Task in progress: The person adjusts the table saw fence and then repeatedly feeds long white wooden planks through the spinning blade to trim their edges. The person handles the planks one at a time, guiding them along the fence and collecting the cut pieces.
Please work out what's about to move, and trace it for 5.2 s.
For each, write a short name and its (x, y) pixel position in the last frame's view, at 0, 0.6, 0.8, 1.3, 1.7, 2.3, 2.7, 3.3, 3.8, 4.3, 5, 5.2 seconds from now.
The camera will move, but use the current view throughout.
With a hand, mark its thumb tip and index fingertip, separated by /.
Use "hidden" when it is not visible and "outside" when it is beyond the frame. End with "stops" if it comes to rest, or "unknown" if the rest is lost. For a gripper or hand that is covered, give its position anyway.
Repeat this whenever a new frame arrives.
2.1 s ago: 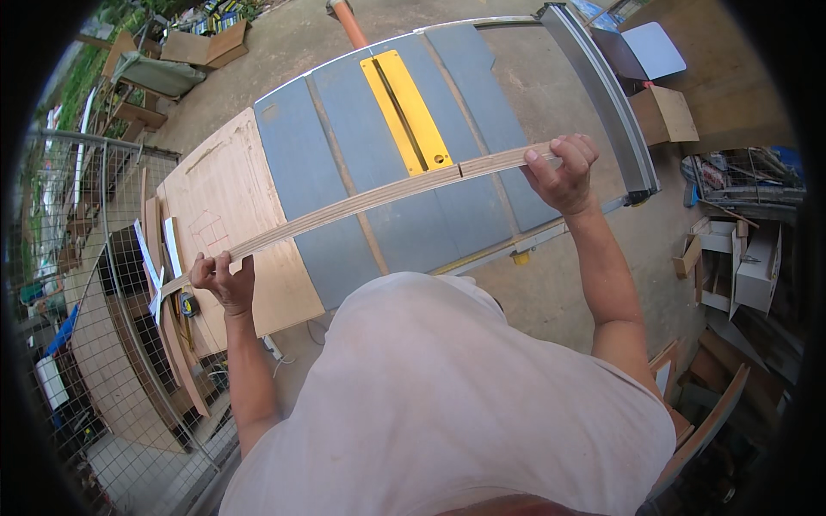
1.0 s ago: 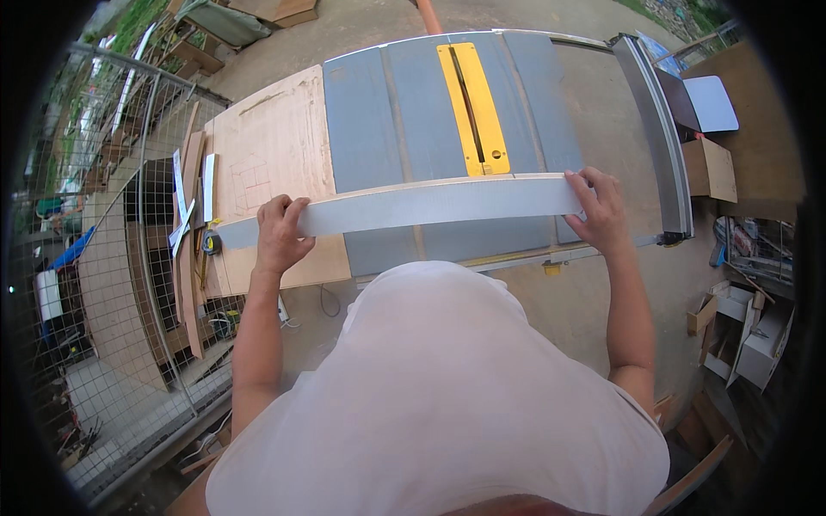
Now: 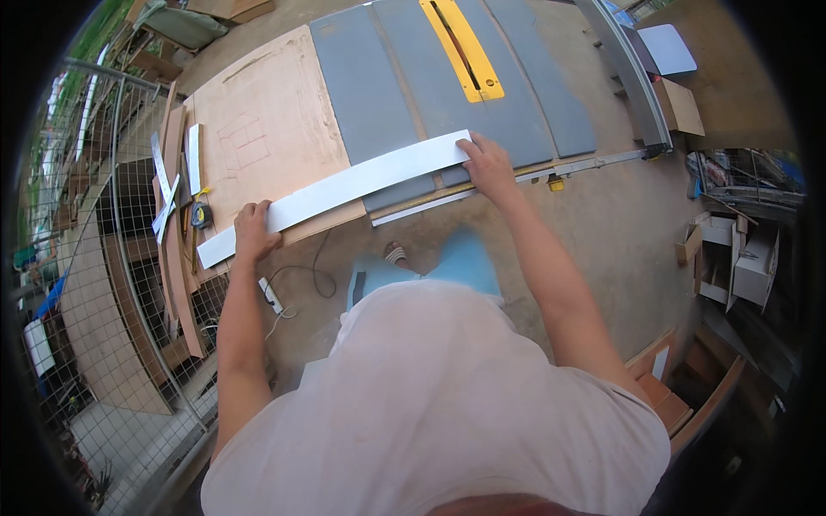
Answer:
long white-faced plywood plank: (336, 191) (363, 176) (453, 140) stops
yellow and black tape measure: (201, 214) (201, 214) (201, 214) (201, 214) (195, 182) (187, 111) hidden hidden hidden hidden hidden hidden
left hand: (273, 233)/(268, 200) (333, 199)/(309, 166) (338, 184)/(314, 151) (343, 171)/(314, 144) (195, 180)/(161, 178) (179, 101)/(140, 82) outside outside outside outside outside outside
right hand: (466, 164)/(463, 143) (447, 238)/(450, 211) (425, 217)/(435, 190) (394, 191)/(403, 166) (436, 213)/(448, 201) (470, 183)/(490, 173) (473, 166)/(484, 156) stops

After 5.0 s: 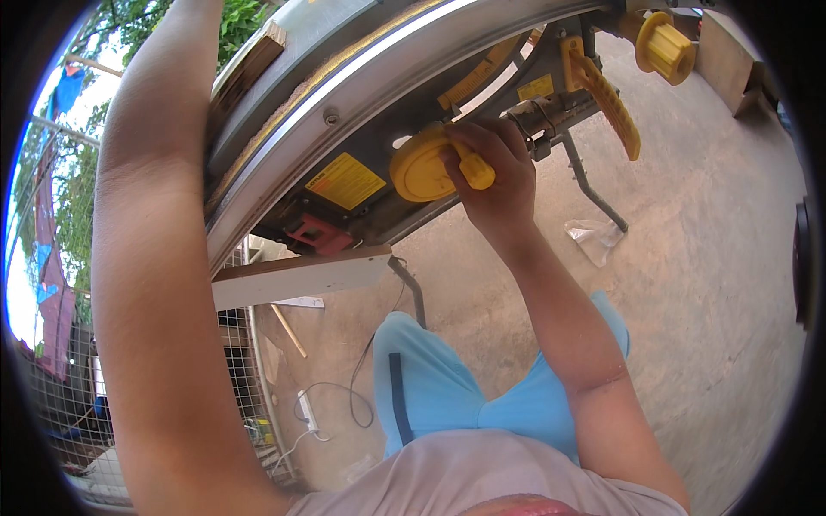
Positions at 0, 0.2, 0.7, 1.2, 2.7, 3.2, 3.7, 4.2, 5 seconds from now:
right hand: (444, 151)/(449, 129) (447, 151)/(450, 128) (443, 151)/(448, 129) (445, 151)/(451, 122) (430, 154)/(420, 133) (431, 154)/(419, 139) (434, 152)/(423, 135) (437, 149)/(429, 132) (442, 149)/(440, 133)

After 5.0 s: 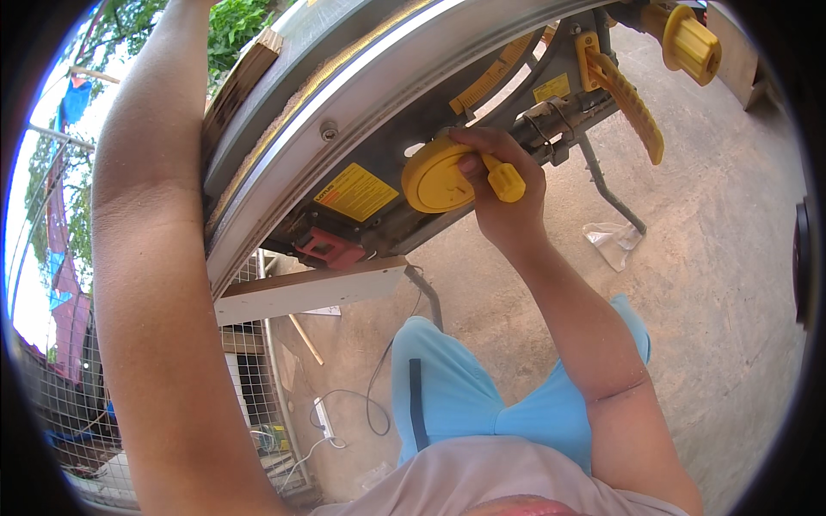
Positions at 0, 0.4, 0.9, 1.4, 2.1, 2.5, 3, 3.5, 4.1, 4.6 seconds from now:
long white-faced plywood plank: (240, 77) (240, 77) (240, 77) (240, 77) (240, 77) (179, 209) (185, 196) (195, 227) (386, 296) (391, 313)
yellow and black tape measure: hidden hidden hidden (189, 69) (171, 212) (171, 212) (171, 212) (171, 212) (186, 226) (167, 333)
yellow saw crank wheel: (441, 175) (441, 176) (443, 175) hidden hidden (464, 200) hidden hidden hidden hidden
left hand: outside outside outside (202, 82)/(213, 48) (180, 264)/(179, 222) (181, 322)/(182, 267) (188, 326)/(186, 273) (211, 320)/(208, 270) (199, 254)/(194, 231) (185, 349)/(169, 323)
right hand: (458, 156)/(455, 139) (458, 156)/(455, 137) (454, 169)/(463, 125) (565, 289)/(563, 255) (422, 340)/(422, 318) (320, 300)/(351, 268) (322, 275)/(338, 261) (427, 341)/(421, 332) (553, 53)/(471, 5) (546, 21)/outside

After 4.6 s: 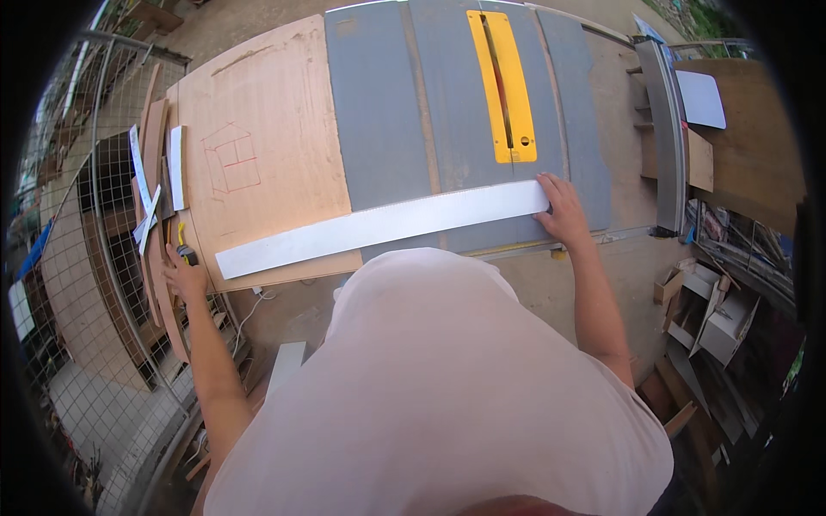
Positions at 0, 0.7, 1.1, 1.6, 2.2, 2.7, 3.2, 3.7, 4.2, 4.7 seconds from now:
long white-faced plywood plank: (381, 224) (401, 201) (408, 196) (412, 176) (414, 168) (409, 155) (409, 144) (406, 136) (404, 126) (402, 115)
left hand: (203, 263)/(176, 241) (298, 232)/(296, 188) (295, 225)/(299, 179) (293, 208)/(298, 161) (294, 201)/(298, 153) (294, 189)/(298, 142) (292, 179)/(296, 134) (291, 172)/(295, 127) (290, 160)/(295, 115) (289, 152)/(294, 107)
right hand: (541, 216)/(542, 178) (546, 198)/(544, 157) (553, 184)/(544, 146) (557, 166)/(546, 128) (555, 157)/(547, 119) (552, 148)/(544, 111) (550, 138)/(542, 104) (550, 129)/(540, 98) (546, 123)/(538, 90) (544, 111)/(536, 81)

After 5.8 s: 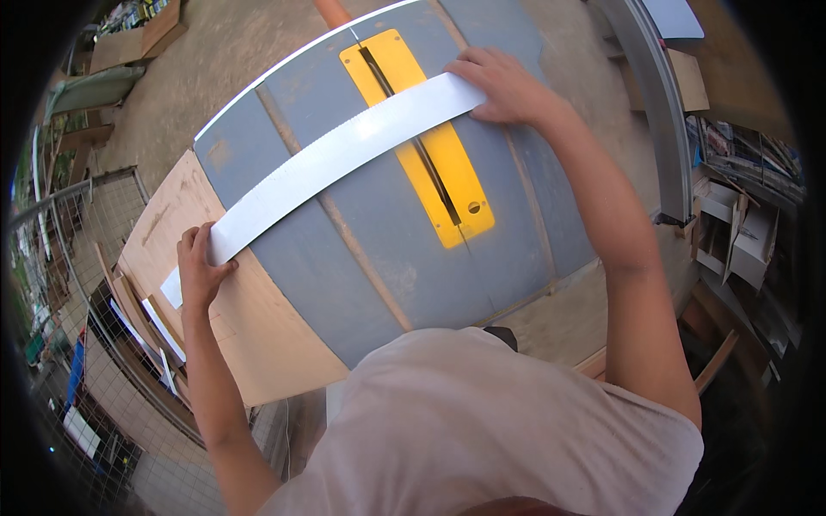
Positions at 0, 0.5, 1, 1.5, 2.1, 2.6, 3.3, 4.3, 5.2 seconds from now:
long white-faced plywood plank: (314, 169) (298, 151) (293, 154) (268, 103) (312, 204) (378, 271) (392, 272) (389, 269) (383, 276)
left hand: (230, 267)/(212, 224) (221, 250)/(202, 207) (221, 249)/(201, 207) (188, 224)/(181, 184) (204, 322)/(214, 269) (256, 350)/(262, 303) (284, 335)/(289, 302) (282, 336)/(287, 302) (296, 335)/(283, 293)
right hand: (477, 102)/(452, 69) (467, 90)/(440, 54) (463, 85)/(434, 50) (436, 37)/(409, 4) (552, 108)/(524, 79) (573, 206)/(550, 174) (536, 221)/(533, 190) (524, 215)/(530, 198) (530, 224)/(527, 197)

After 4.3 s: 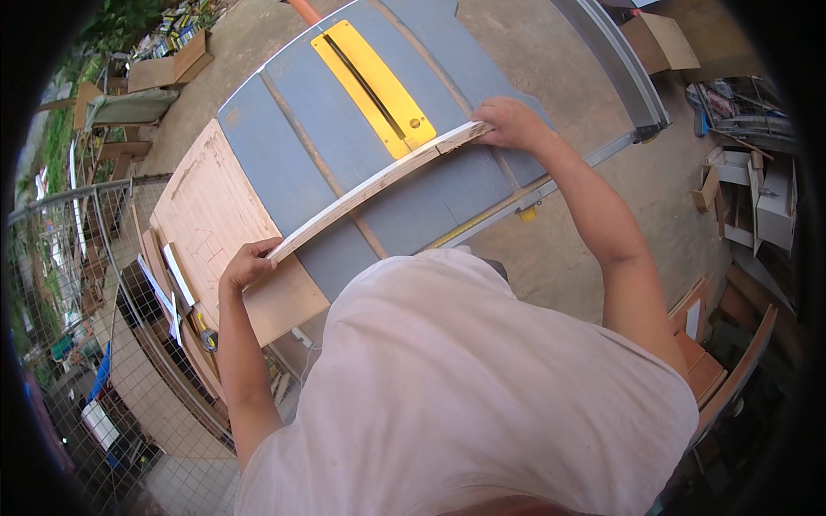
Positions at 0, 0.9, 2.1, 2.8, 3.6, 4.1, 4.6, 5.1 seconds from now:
long white-faced plywood plank: (359, 196) (353, 200) (347, 196) (345, 183) (336, 186) (327, 175) (329, 179) (324, 169)
left hand: (272, 269)/(282, 244) (285, 269)/(277, 231) (274, 275)/(262, 240) (283, 262)/(265, 219) (279, 245)/(266, 209) (280, 241)/(265, 206) stops
right hand: (476, 138)/(479, 123) (486, 147)/(471, 119) (482, 140)/(448, 106) (464, 131)/(437, 97) unknown

